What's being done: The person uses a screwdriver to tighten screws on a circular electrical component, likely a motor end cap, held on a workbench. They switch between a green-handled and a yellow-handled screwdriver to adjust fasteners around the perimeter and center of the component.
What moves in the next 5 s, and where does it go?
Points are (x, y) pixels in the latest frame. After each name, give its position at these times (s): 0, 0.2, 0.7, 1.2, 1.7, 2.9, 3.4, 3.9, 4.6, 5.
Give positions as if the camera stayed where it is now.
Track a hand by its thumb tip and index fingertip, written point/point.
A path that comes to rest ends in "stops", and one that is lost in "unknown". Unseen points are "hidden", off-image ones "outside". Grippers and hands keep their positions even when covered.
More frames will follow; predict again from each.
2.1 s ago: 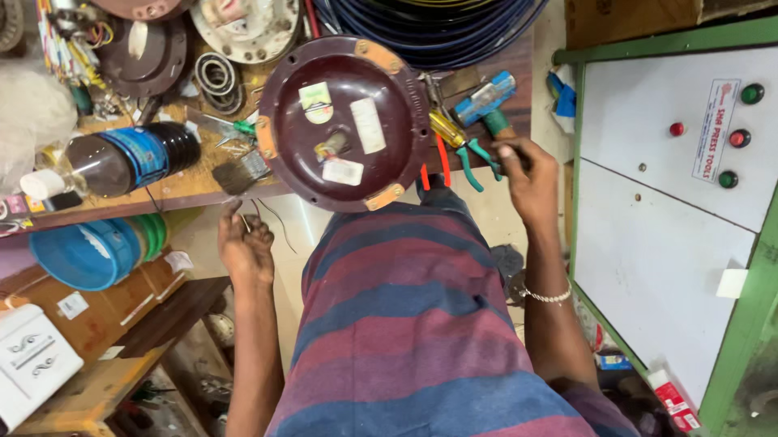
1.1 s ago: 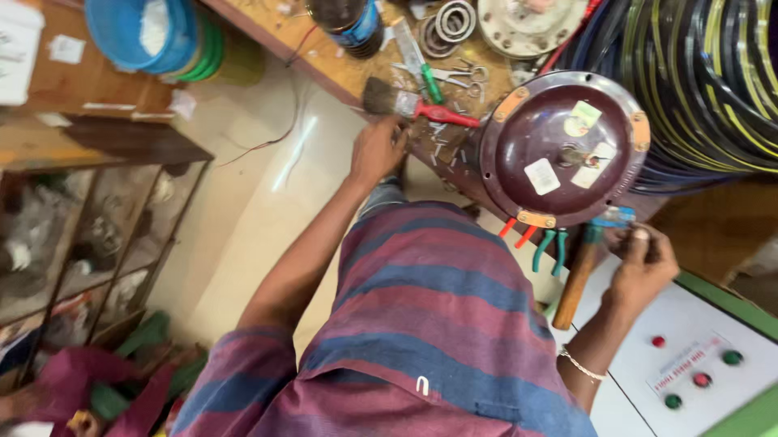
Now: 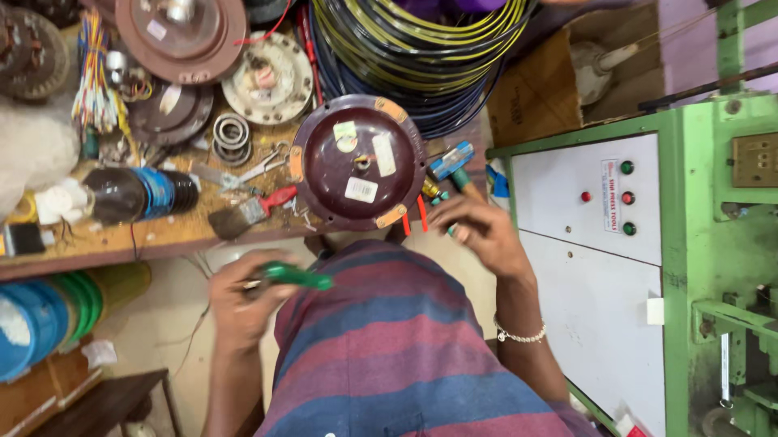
maroon fan motor housing: (357, 161) (357, 161) (357, 161) (362, 159) (364, 167) (378, 160) (377, 151) (375, 157) (371, 154) (367, 146)
green-handled screwdriver: (287, 276) (359, 273) (402, 227) (289, 224) (347, 245) (337, 244) (288, 222) (334, 233) (302, 215) (312, 234)
left hand: (295, 288)/(289, 263) (366, 287)/(361, 255) (296, 216)/(307, 223) (324, 198)/(338, 215) (317, 198)/(338, 199) (321, 197)/(337, 192) (330, 198)/(339, 193) (331, 190)/(338, 199) (326, 188)/(330, 189) (319, 181)/(327, 186)
right hand: (455, 232)/(440, 222) (383, 299)/(372, 252) (401, 230)/(433, 212) (321, 225)/(289, 203) (356, 241)/(374, 245) (352, 237)/(352, 243) (315, 219)/(290, 205) (346, 228)/(348, 225) (317, 211)/(311, 198) (318, 224)/(323, 223)

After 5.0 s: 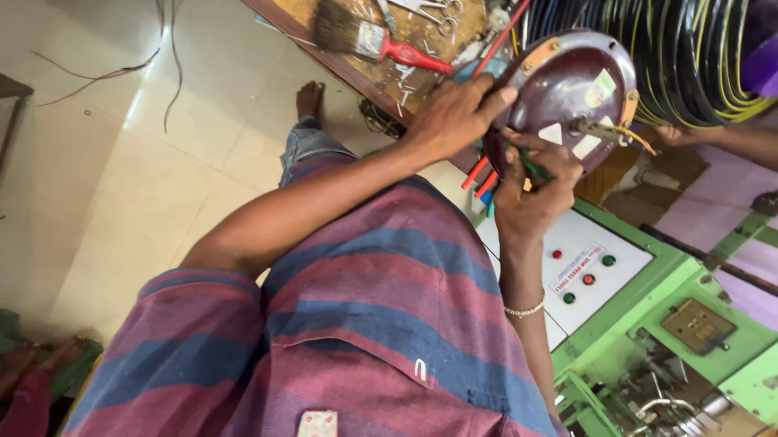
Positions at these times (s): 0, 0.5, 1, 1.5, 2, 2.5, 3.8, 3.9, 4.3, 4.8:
maroon fan motor housing: (560, 107) (557, 115) (552, 120) (548, 120) (552, 138) stops
green-handled screwdriver: (532, 166) (529, 167) (524, 141) (527, 139) (526, 145) (532, 153) (623, 237) (622, 238) (633, 242) (618, 243)
small metal screw: hidden hidden hidden hidden (411, 90) (446, 90) (529, 150) stops
left hand: (511, 101)/(486, 104) (508, 103)/(483, 99) (503, 108)/(477, 115) (498, 105)/(465, 116) (418, 100)/(426, 78) (439, 87)/(454, 96) (520, 158)/(526, 134) (516, 155)/(523, 135) (510, 164)/(522, 125) (507, 156)/(525, 131)
right hand: (510, 150)/(535, 161) (513, 147)/(539, 151) (508, 145)/(534, 135) (511, 135)/(546, 113) (509, 147)/(543, 118) (514, 152)/(549, 131) (610, 226)/(656, 233) (611, 228)/(654, 233) (619, 230)/(662, 239) (603, 231)/(647, 237)

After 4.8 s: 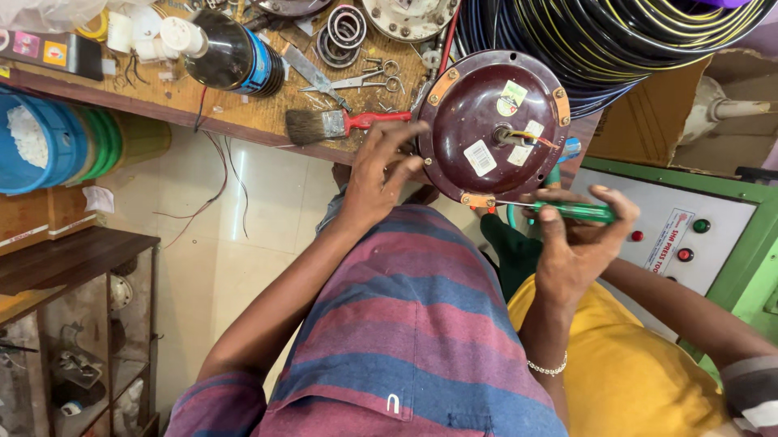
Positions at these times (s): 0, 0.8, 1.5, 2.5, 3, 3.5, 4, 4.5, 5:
maroon fan motor housing: (494, 129) (480, 123) (481, 125) (485, 124) (494, 123) (496, 125) (496, 125) (494, 125) (475, 123)
green-handled screwdriver: (564, 210) (611, 200) (553, 180) (568, 179) (578, 176) (484, 170) (485, 179) (469, 162) (443, 169)
left hand: (422, 166)/(422, 138) (422, 166)/(412, 139) (433, 176)/(399, 105) (440, 166)/(405, 101) (437, 172)/(402, 97) (425, 162)/(427, 147) (429, 166)/(433, 148) (428, 164)/(415, 114) (434, 166)/(401, 96)
right hand: (544, 202)/(594, 193) (599, 192)/(653, 187) (552, 187)/(565, 151) (558, 175)/(592, 154) (553, 176)/(595, 157) (460, 168)/(507, 159) (459, 165)/(501, 169) (441, 167)/(468, 148) (434, 171)/(453, 146)

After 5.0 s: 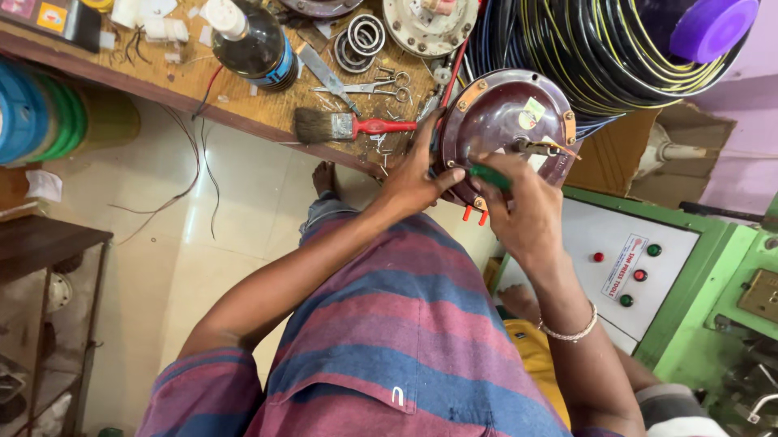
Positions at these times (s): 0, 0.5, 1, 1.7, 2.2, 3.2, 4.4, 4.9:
maroon fan motor housing: (507, 138) (495, 140) (491, 134) (502, 140) stops
green-handled screwdriver: (486, 175) (474, 170) (482, 159) (476, 175) (484, 170) (538, 220) (666, 277) (671, 284)
left hand: (459, 175)/(433, 109) (456, 177)/(427, 110) (447, 174)/(435, 120) (376, 88)/(367, 81) (403, 103)/(401, 90) (379, 58)/(397, 51) (527, 70)/(534, 59) (526, 76)/(547, 40)
right hand: (476, 176)/(499, 154) (461, 173)/(483, 143) (459, 163)/(492, 136) (459, 169)/(488, 162) (461, 166)/(492, 140) (513, 212)/(572, 192) (658, 263)/(697, 272) (667, 269)/(700, 280)

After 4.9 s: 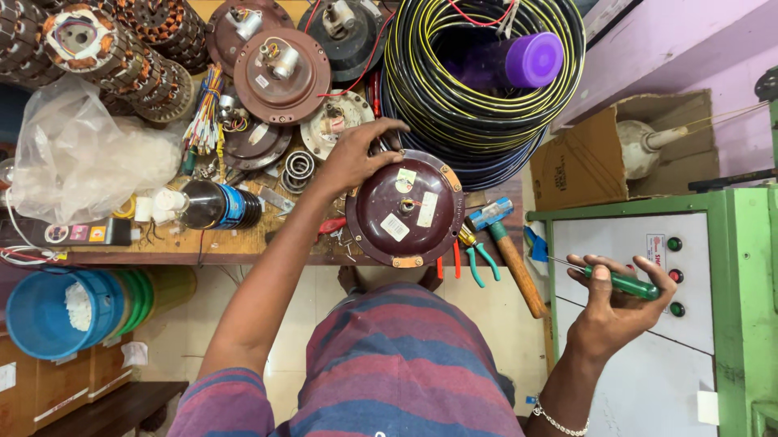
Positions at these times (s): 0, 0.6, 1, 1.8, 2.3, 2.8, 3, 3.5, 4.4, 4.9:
green-handled screwdriver: (611, 278) (627, 292) (619, 293) (599, 278) (560, 255) (535, 232) (496, 177) (433, 146) (387, 154) (380, 154)
left hand: (401, 158)/(405, 130) (404, 159)/(418, 131) (399, 154)/(412, 113) (405, 158)/(404, 147) (403, 156)/(407, 148) (403, 147)/(414, 136) (398, 160)/(411, 148) (397, 156)/(414, 150) (393, 154)/(401, 148) (393, 158)/(400, 161)
right hand: (599, 265)/(636, 265) (614, 279)/(653, 279) (604, 281)/(641, 281) (585, 265)/(616, 262) (558, 249)/(595, 234) (522, 230)/(577, 207) (476, 177)/(520, 149) (410, 142)/(443, 129) (383, 156)/(375, 128) (377, 152)/(367, 123)

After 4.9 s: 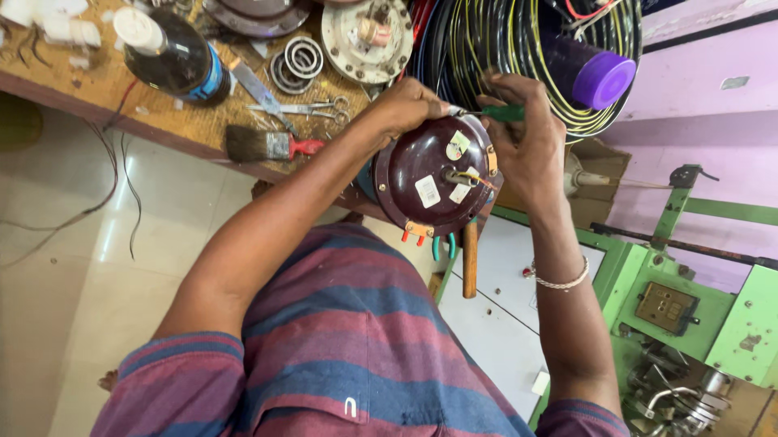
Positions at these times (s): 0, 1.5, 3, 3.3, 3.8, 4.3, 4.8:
maroon fan motor housing: (438, 172) (447, 162) (447, 162) (447, 162) (449, 163) (446, 159) (448, 155)
green-handled screwdriver: (497, 113) (570, 181) (501, 275) (520, 234) (508, 220) (489, 242) (475, 259)
small metal screw: hidden hidden (477, 263) (497, 216) (492, 208) (477, 207) hidden
left hand: (451, 106)/(453, 111) (341, 107)/(332, 89) (471, 257)/(483, 220) (426, 211)/(430, 185) (397, 181)/(381, 154) (401, 160)/(389, 124) (478, 216)/(477, 196)
right hand: (488, 107)/(511, 73) (595, 183)/(627, 162) (471, 266)/(477, 255) (500, 222)/(509, 216) (493, 211)/(502, 204) (479, 215)/(480, 208) (493, 234)/(479, 238)

